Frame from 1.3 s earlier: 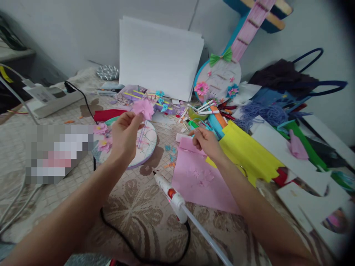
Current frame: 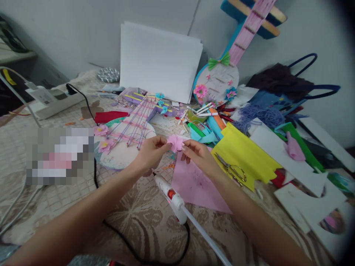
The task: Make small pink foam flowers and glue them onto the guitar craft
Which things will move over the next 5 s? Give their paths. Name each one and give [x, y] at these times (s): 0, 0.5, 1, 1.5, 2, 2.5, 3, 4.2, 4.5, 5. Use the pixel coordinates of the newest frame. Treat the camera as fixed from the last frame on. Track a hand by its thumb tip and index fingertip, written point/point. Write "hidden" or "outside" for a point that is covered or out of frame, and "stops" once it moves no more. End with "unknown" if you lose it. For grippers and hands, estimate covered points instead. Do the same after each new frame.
pink foam flower: [176, 143] [187, 143] [177, 150] [175, 145] [175, 145] [173, 144] [175, 146] [176, 148] [172, 145] [169, 140]
white hot glue gun: [173, 198] [173, 198] [173, 198] [173, 198] [171, 199] [200, 185] [198, 172] [197, 171] [197, 174] [172, 197]
left hand: [174, 144]/[169, 148] [162, 132]/[160, 142] [177, 152]/[173, 153] [172, 146]/[169, 149] [172, 146]/[168, 148] [171, 146]/[168, 146] [170, 148]/[168, 149] [170, 150]/[169, 151] [168, 146]/[165, 146] [167, 142]/[163, 141]
right hand: [182, 148]/[182, 151] [192, 144]/[194, 151] [181, 148]/[186, 155] [216, 208]/[194, 191] [169, 218]/[168, 203] [190, 195]/[191, 194] [191, 182]/[194, 182] [191, 180]/[190, 173] [189, 185]/[188, 179] [200, 202]/[194, 189]

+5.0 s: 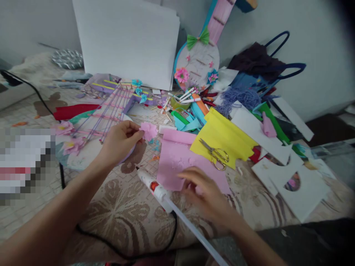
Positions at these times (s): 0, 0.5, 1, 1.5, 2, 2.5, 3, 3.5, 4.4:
small pink foam petal: hidden hidden hidden hidden [193, 163] [195, 163] [190, 156] [175, 145] [161, 131]
right hand: [185, 189]/[178, 178] [196, 173]/[191, 171] [202, 163]/[197, 164] [196, 161]/[191, 159] [195, 157]/[193, 155] [198, 162]/[193, 161] [195, 154]/[192, 153] [180, 145]/[177, 144] [165, 127]/[165, 126]

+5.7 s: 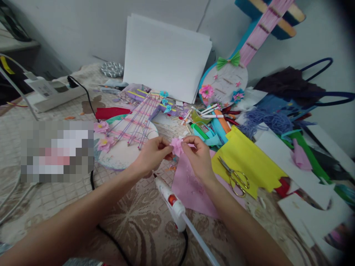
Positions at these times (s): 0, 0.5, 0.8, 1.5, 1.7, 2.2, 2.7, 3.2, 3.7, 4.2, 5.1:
white hot glue gun: [173, 203] [173, 203] [173, 203] [173, 203] [173, 203] [173, 203] [173, 203] [173, 203] [173, 203] [173, 203] [209, 190]
left hand: [175, 147]/[171, 149] [175, 147]/[171, 148] [175, 147]/[171, 148] [176, 148]/[172, 150] [177, 150]/[174, 149] [174, 147]/[170, 147] [176, 149]/[171, 149] [170, 145]/[168, 146] [167, 143]/[165, 144] stops
right hand: [184, 144]/[183, 143] [185, 143]/[185, 141] [185, 144]/[187, 138] [181, 149]/[183, 140] [181, 149]/[183, 140] [183, 145]/[182, 141] [185, 141]/[186, 137] [199, 139]/[193, 139] [205, 150]/[201, 151] [214, 207]/[207, 193] [195, 198]/[192, 193]

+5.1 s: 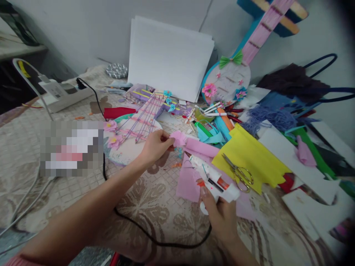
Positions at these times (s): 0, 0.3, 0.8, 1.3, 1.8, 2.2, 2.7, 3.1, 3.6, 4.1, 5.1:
white hot glue gun: [215, 183] [213, 174] [209, 172] [186, 200] [177, 202] stops
left hand: [175, 140]/[171, 142] [176, 141]/[172, 143] [177, 141]/[173, 142] [175, 141]/[172, 141] [175, 140]/[172, 139] [176, 138]/[172, 137] [178, 141]/[176, 141] [179, 141]/[178, 143] [189, 139]/[185, 140] [238, 169]/[225, 167] [164, 125]/[168, 109]
right hand: [201, 191]/[198, 186] [201, 179]/[199, 177] [199, 178]/[197, 172] [183, 208]/[183, 212] [184, 228]/[183, 202] [232, 197]/[221, 192] [218, 174]/[211, 176] [225, 166]/[217, 168] [225, 170]/[220, 171] [234, 166]/[228, 164] [253, 161]/[244, 150]

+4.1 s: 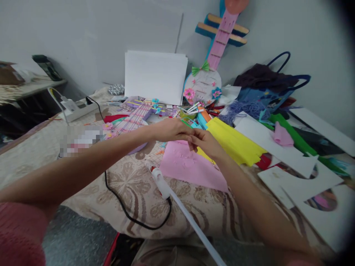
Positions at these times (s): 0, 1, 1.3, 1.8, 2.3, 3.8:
pink foam flower: [161, 136] [161, 136] [161, 136] [161, 136] [161, 136] [158, 129]
left hand: [191, 139]/[186, 142] [139, 116]/[144, 106] [142, 121]/[155, 101] [142, 125]/[152, 111] [156, 126]/[161, 125] [154, 124]/[154, 125]
right hand: [188, 138]/[189, 140] [212, 137]/[207, 132] [208, 139]/[203, 135] [203, 142]/[199, 138] [191, 138]/[190, 134] [194, 147]/[191, 142]

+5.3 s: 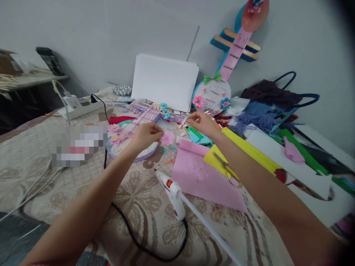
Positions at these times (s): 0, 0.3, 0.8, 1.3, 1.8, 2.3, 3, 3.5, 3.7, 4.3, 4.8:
pink foam flower: [168, 138] [172, 143] [175, 148] [172, 137] [171, 142] [175, 149] [175, 151] [175, 150] [174, 150] [171, 145] [172, 145]
white hot glue gun: [171, 191] [171, 191] [171, 191] [172, 191] [188, 187] [202, 172] [197, 171] [196, 172] [195, 173] [169, 196] [169, 196]
left hand: [164, 135]/[162, 134] [170, 140]/[168, 139] [173, 148]/[171, 145] [168, 138]/[167, 138] [166, 143]/[164, 143] [170, 149]/[167, 149] [171, 152]/[168, 152] [172, 151]/[168, 151] [170, 150]/[166, 149] [169, 146]/[165, 145] [169, 145]/[165, 145]
right hand: [188, 120]/[189, 122] [176, 143]/[175, 139] [180, 146]/[179, 139] [178, 220]/[176, 193] [178, 195]/[177, 190] [190, 181]/[191, 175] [187, 178]/[187, 175] [187, 179]/[187, 179] [187, 181]/[187, 178] [201, 189]/[194, 185] [203, 164]/[199, 166]

